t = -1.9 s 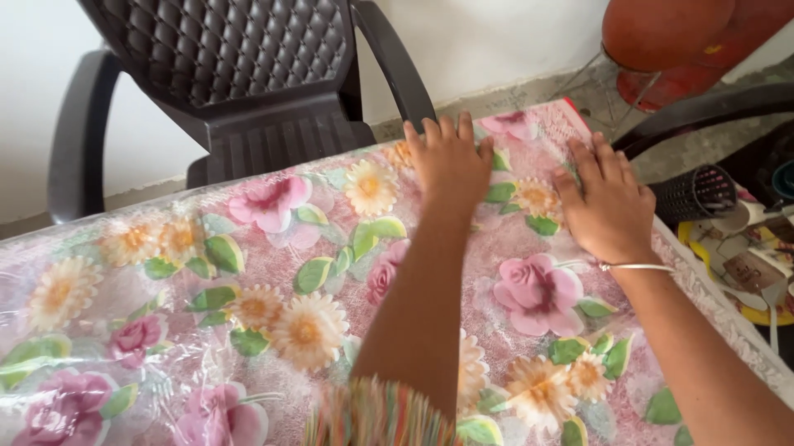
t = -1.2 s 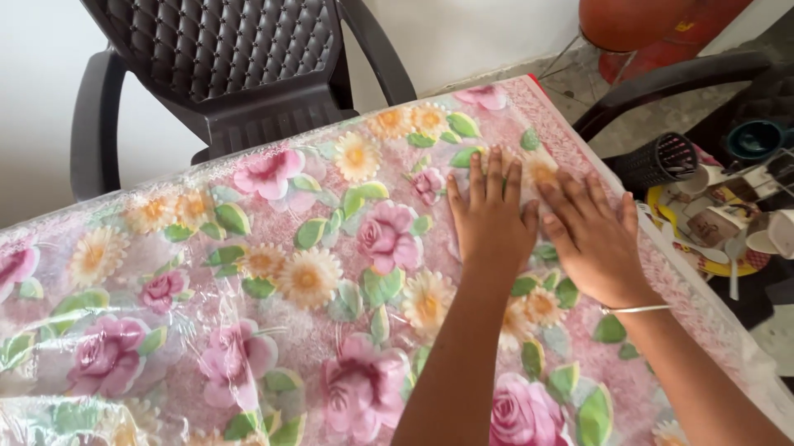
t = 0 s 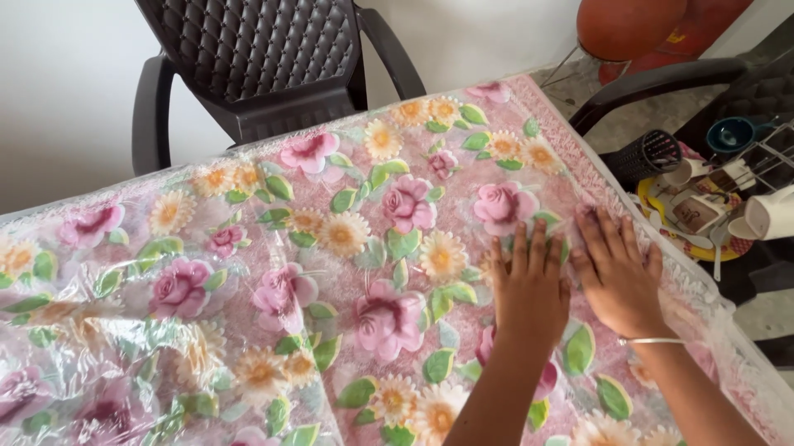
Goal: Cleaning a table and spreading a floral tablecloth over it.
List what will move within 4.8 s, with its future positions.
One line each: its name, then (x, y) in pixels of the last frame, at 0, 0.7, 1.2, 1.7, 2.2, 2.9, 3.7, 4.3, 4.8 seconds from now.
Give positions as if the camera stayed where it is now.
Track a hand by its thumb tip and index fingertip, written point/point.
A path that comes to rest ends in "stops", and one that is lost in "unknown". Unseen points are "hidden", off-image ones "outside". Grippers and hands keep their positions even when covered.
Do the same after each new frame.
pink floral plastic tablecloth: (313, 328) (305, 321) (297, 332) (287, 331) (284, 340) (292, 350) (298, 342) (297, 362) (292, 364)
left hand: (565, 277)/(554, 234) (571, 292)/(556, 244) (607, 339)/(585, 282) (676, 422)/(651, 358) (672, 427)/(648, 366) outside/(625, 427) outside outside outside
right hand: (575, 251)/(580, 214) (605, 282)/(610, 247) (664, 335)/(669, 294) (699, 347)/(695, 317) (730, 418)/(738, 378) (646, 445)/(628, 397) outside/(648, 418) outside/(606, 431) outside

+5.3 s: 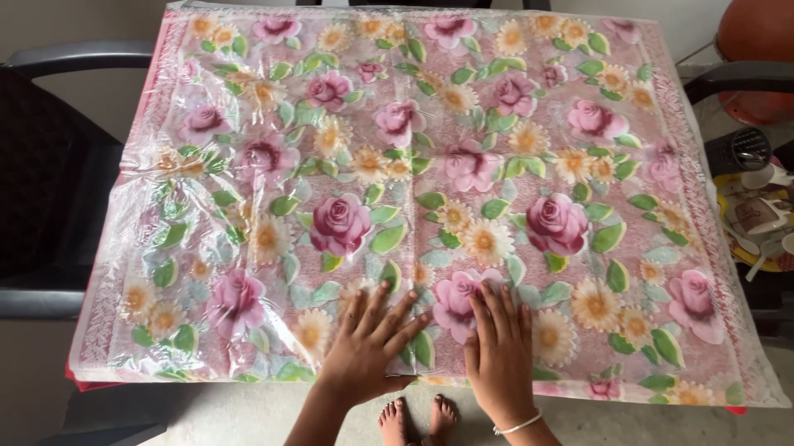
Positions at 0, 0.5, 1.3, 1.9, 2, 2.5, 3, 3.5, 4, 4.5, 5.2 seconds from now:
pink floral plastic tablecloth: (413, 168) (418, 168) (424, 170) (424, 169) (424, 169) (429, 171) (431, 171) (420, 173) stops
left hand: (416, 383)/(429, 311) (406, 381)/(405, 315) (344, 374)/(319, 304) (275, 345)/(250, 297) (238, 330)/(205, 295) (147, 293)/(82, 320) (101, 300)/(101, 320) (199, 263)/(166, 244) (208, 284)/(182, 259) (225, 227)/(209, 198) (278, 196)/(264, 166)
right hand: (471, 332)/(472, 290) (404, 338)/(388, 292) (314, 352)/(302, 292) (292, 369)/(292, 293) (294, 372)/(289, 298) (296, 371)/(286, 301) (297, 372)/(287, 300) (246, 337)/(230, 291) (230, 265)/(210, 228) (235, 230)/(231, 200) (310, 196)/(308, 158)

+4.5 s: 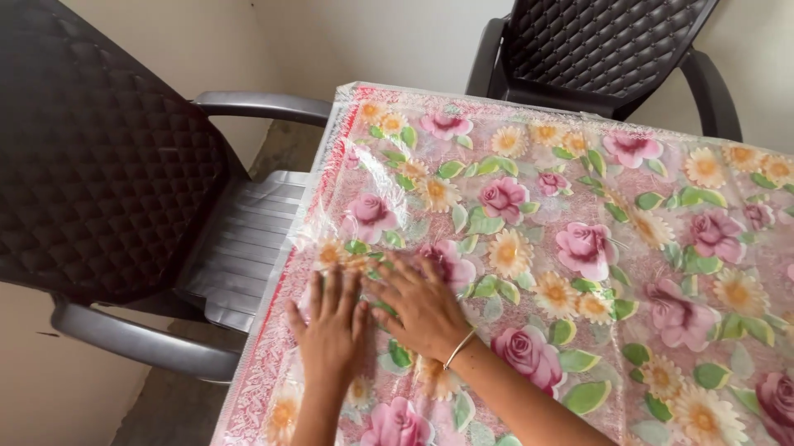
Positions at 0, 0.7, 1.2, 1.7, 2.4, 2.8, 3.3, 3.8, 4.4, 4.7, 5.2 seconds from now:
pink floral plastic tablecloth: (613, 300) (604, 299) (601, 302) (589, 305) (586, 303) (582, 305) (584, 302) (590, 299) (582, 309) stops
left hand: (365, 304)/(354, 269) (424, 281)/(414, 245) (441, 271)/(417, 244) (510, 282)/(507, 242) (505, 274)/(494, 236) (530, 288)/(522, 243) (519, 282)/(512, 242) (450, 242)/(430, 211) (346, 200)/(311, 191) (329, 203)/(297, 202) (407, 209)/(389, 184)
right hand: (376, 310)/(372, 273) (457, 287)/(459, 244) (518, 275)/(531, 241) (548, 279)/(556, 242) (564, 273)/(576, 243) (549, 252)/(553, 214) (530, 224)/(534, 191) (527, 216)/(532, 185) (520, 225)/(526, 194) (518, 224)/(525, 191) (524, 224)/(528, 194)

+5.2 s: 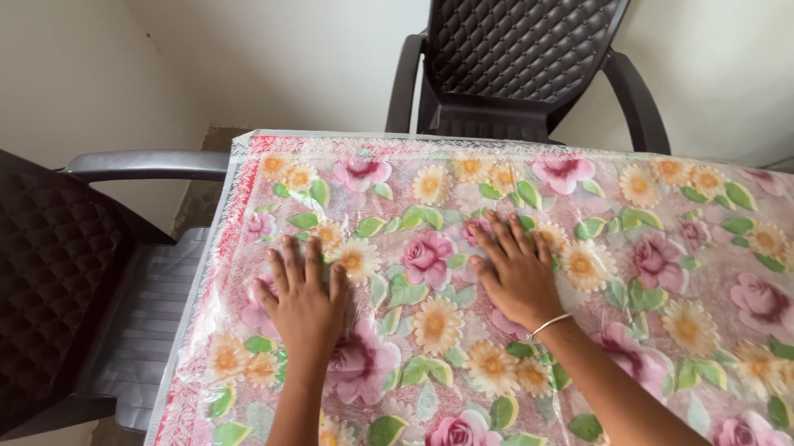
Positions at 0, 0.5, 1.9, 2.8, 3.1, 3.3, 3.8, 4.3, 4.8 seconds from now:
pink floral plastic tablecloth: (552, 359) (551, 363) (548, 358) (540, 352) (544, 357) (541, 356) (548, 363) (543, 371) (527, 371)
left hand: (336, 266)/(311, 238) (335, 266)/(307, 236) (471, 332)/(463, 286) (582, 366)/(565, 316) (584, 372)/(568, 321) (587, 373)/(569, 322) (587, 376)/(571, 324) (696, 392)/(692, 345) (756, 434)/(781, 385)
right hand: (475, 262)/(476, 226) (573, 267)/(579, 232) (624, 337)/(639, 296) (637, 342)/(658, 300) (705, 369)/(711, 320) (779, 382)/(780, 335) (782, 382)/(788, 337) (765, 382)/(786, 341) (766, 428)/(779, 381)

